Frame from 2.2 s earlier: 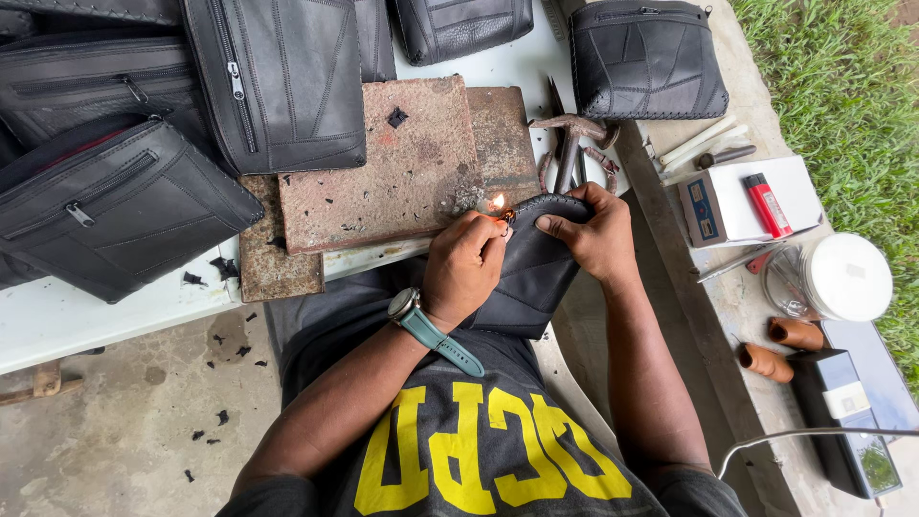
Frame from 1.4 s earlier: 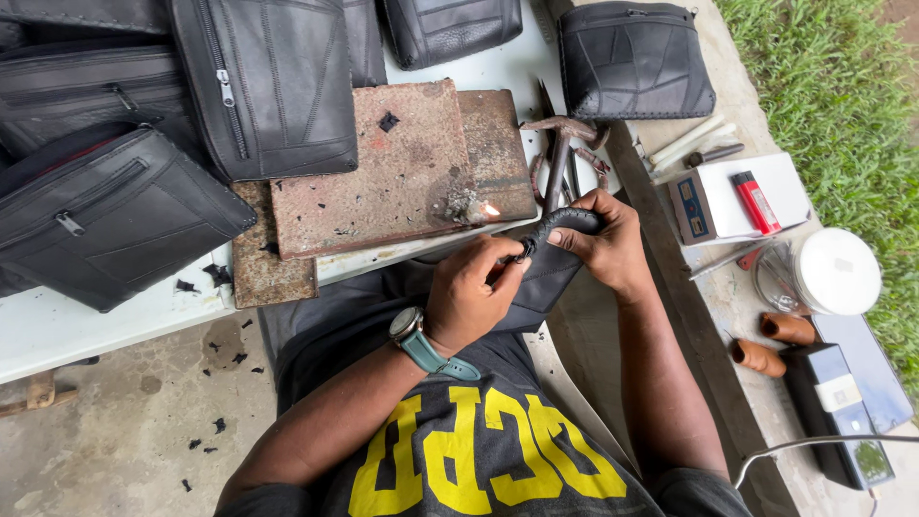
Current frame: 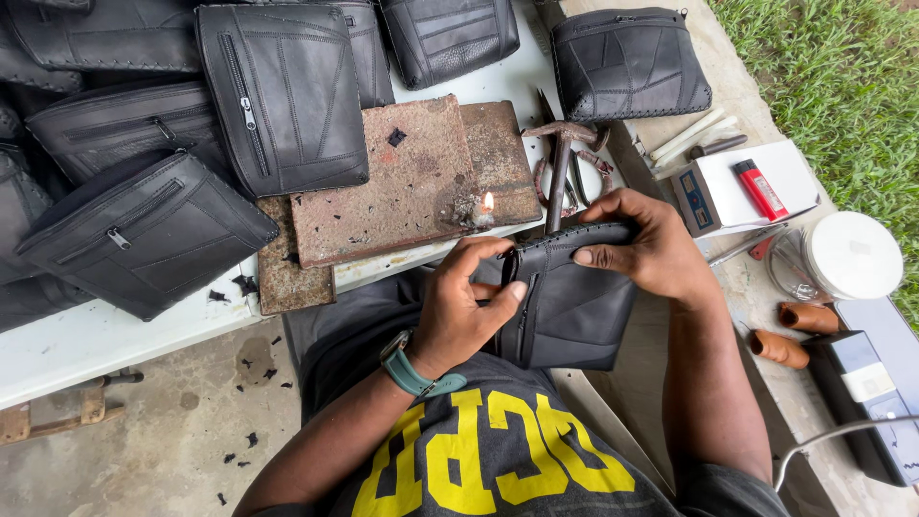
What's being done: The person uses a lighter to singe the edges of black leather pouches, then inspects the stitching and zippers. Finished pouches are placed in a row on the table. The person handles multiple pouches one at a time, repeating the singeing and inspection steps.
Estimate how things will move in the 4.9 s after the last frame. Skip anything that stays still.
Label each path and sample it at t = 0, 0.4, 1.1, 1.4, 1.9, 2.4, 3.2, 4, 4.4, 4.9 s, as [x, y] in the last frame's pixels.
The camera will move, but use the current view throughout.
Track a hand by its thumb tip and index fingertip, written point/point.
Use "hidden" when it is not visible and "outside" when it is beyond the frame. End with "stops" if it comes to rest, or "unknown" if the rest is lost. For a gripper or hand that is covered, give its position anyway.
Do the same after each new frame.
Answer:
black leather zip pouch with diagonal patchwork: [570, 299] [569, 316] [599, 303] [597, 288] [597, 291] [613, 267] [706, 160] [613, 9] stops
black leather zip pouch with laced edges: [629, 66] [629, 66] [629, 66] [629, 66] [629, 66] [629, 66] [629, 66] [615, 93] [626, 95] [649, 184]
left hand: [519, 283]/[510, 244] [517, 265]/[504, 234] [511, 238]/[513, 249] [503, 227]/[507, 228] [501, 229]/[506, 229] [575, 304]/[570, 252] [597, 310]/[585, 228] [429, 274]/[390, 225] [462, 271]/[434, 224] [520, 291]/[493, 223]
right hand: [577, 258]/[583, 222] [570, 233]/[559, 216] [591, 199]/[574, 191] [582, 181]/[567, 175] [582, 183]/[568, 175] [681, 229]/[682, 203] [770, 161]/[788, 111] [659, 2]/outside [652, 92]/[720, 76] [734, 196]/[797, 143]

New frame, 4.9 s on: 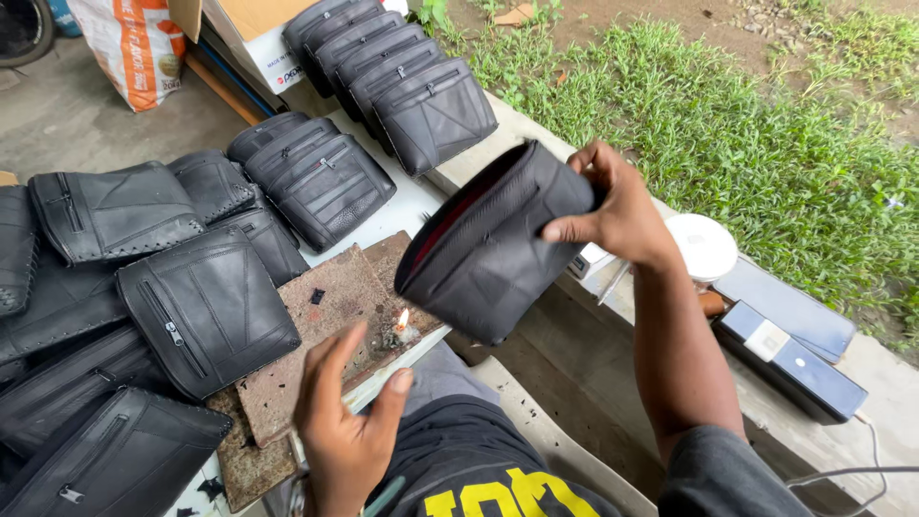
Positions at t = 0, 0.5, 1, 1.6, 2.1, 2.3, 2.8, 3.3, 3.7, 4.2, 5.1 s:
black leather zip pouch with laced edges: [495, 244] [518, 424] [496, 422] [503, 361] [504, 356] [505, 356] [497, 362] [506, 376] [521, 359] [504, 365] [470, 352]
left hand: [401, 373]/[359, 328] [450, 438]/[406, 325] [439, 366]/[432, 356] [439, 332]/[433, 327] [436, 331]/[431, 327] [437, 330]/[431, 329] [437, 341]/[427, 332] [455, 355]/[456, 354] [481, 368]/[460, 334] [448, 358]/[451, 347] [407, 343]/[403, 340]
right hand: [547, 232]/[572, 179] [527, 380]/[492, 322] [472, 372]/[464, 335] [453, 327]/[441, 301] [452, 324]/[437, 298] [453, 325]/[436, 298] [457, 331]/[445, 302] [503, 346]/[490, 309] [520, 337]/[525, 315] [495, 326]/[501, 307] [441, 314]/[441, 292]

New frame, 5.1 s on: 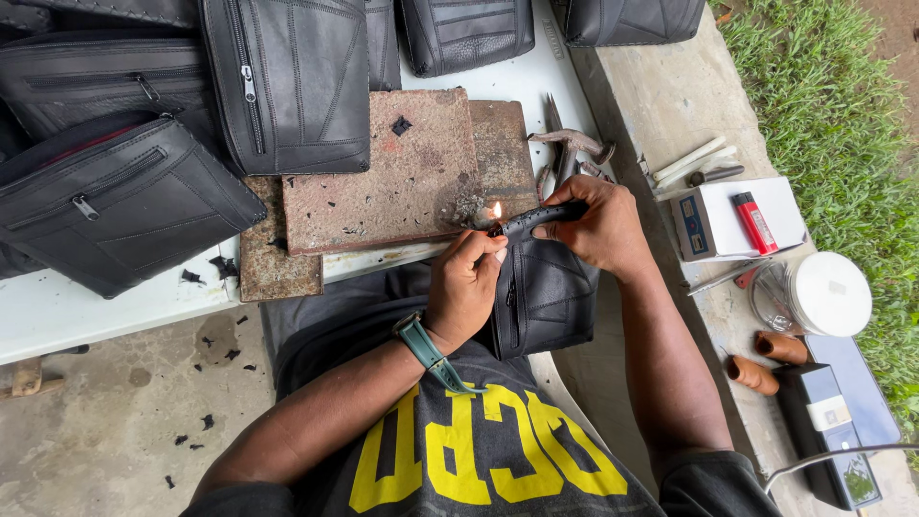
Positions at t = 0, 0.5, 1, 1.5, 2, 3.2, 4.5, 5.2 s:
black leather zip pouch with laced edges: [543, 284] [546, 283] [657, 260] [655, 186] [688, 195] [669, 49] stops
black leather pouch with pebbled panel and red lining: [468, 33] [468, 33] [468, 33] [468, 33] [468, 33] [484, 41] [378, 112] [509, 304]
left hand: [502, 248]/[499, 243] [507, 251]/[505, 248] [592, 317]/[576, 240] [708, 336]/[717, 257] [664, 274]/[661, 194] [458, 29]/outside [259, 110]/[216, 108] [426, 308]/[427, 274]
right hand: [540, 233]/[553, 210] [543, 234]/[557, 212] [746, 223]/[768, 200] [665, 189]/[651, 176] [717, 222]/[730, 154] [654, 155]/[683, 109] [667, 243]/[662, 238] [583, 373]/[567, 277]

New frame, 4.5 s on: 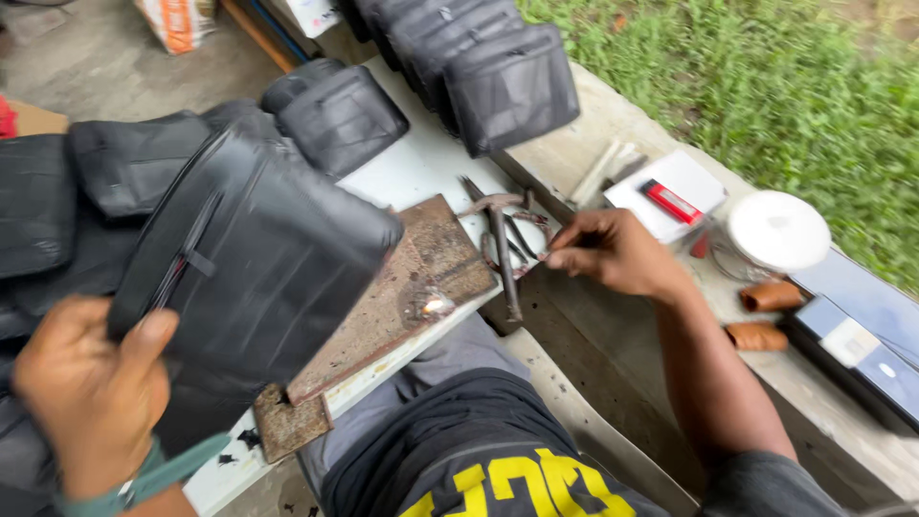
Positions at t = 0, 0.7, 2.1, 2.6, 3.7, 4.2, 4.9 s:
black leather pouch with pebbled panel and red lining: [251, 280] [426, 367] [444, 421] [452, 403] [506, 363] [501, 345] [498, 340]
left hand: [163, 320]/[137, 332] [349, 406]/[347, 376] [412, 384]/[400, 369] [420, 375]/[421, 367] [451, 347]/[450, 338] [439, 331]/[436, 322] [438, 330]/[434, 322]
right hand: [551, 260]/[551, 255] [502, 408]/[471, 328] [456, 408]/[462, 386] [457, 363]/[473, 350] [479, 311]/[500, 298] [461, 299]/[483, 278] [456, 299]/[475, 278]

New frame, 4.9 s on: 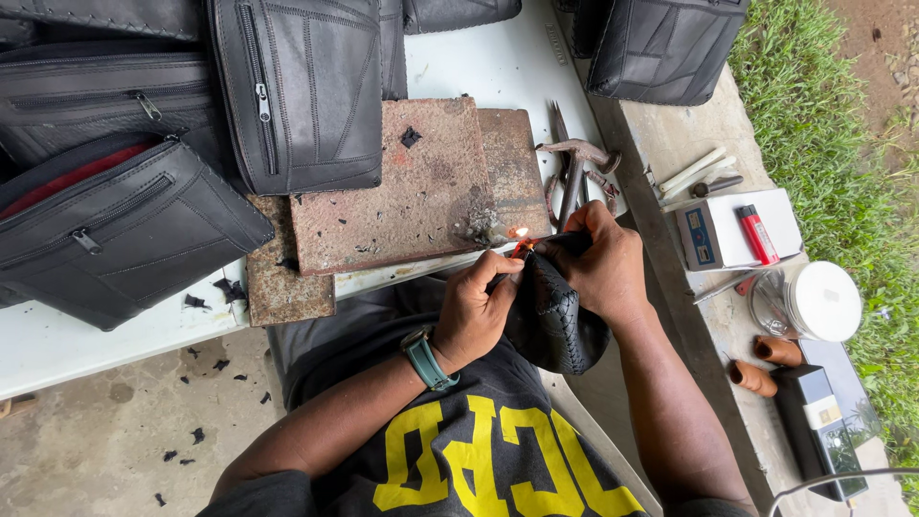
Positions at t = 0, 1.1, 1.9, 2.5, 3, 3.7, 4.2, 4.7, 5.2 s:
black leather pouch with pebbled panel and red lining: [557, 306] [561, 310] [560, 309] [567, 315] [654, 305] [690, 325] [695, 326] [653, 402] [679, 403]
left hand: [520, 275]/[520, 265] [523, 268]/[524, 259] [523, 273]/[519, 265] [531, 276]/[531, 266] [640, 378]/[692, 339] [676, 387]/[712, 303] [680, 388]/[710, 313] [585, 351]/[610, 315] [630, 396]/[630, 390]
right hand: [542, 249]/[576, 237] [549, 247]/[583, 234] [546, 250]/[581, 237] [555, 253]/[589, 240] [643, 276]/[674, 263] [682, 295]/[719, 286] [673, 294]/[715, 286] [650, 346]/[656, 331] [693, 306]/[624, 287]

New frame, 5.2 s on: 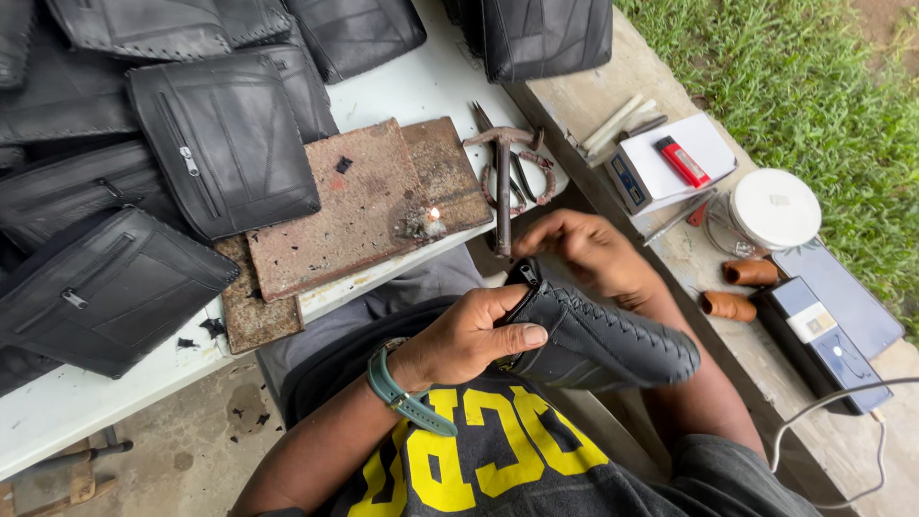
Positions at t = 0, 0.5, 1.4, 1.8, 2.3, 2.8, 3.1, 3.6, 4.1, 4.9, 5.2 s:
black leather pouch with pebbled panel and red lining: [592, 333] [567, 340] [558, 286] [537, 313] [529, 331] [538, 292] [542, 268] [541, 256] [544, 255] [535, 264] [524, 262]
left hand: [541, 336]/[550, 333] [511, 326]/[499, 337] [563, 340]/[553, 320] [497, 298]/[466, 237] [471, 290]/[456, 268] [467, 257]/[455, 262] [460, 244]/[453, 249] [457, 237]/[452, 241] [459, 236]/[454, 240] [491, 270]/[491, 270] [485, 269]/[472, 266]
right hand: [587, 242]/[541, 245] [600, 316]/[587, 257] [581, 270]/[595, 245] [544, 251]/[536, 215] [521, 288]/[512, 242] [511, 242]/[507, 208] [501, 224]/[493, 189] [497, 215]/[488, 179] [501, 213]/[490, 179] [549, 247]/[561, 216] [528, 241]/[555, 216]

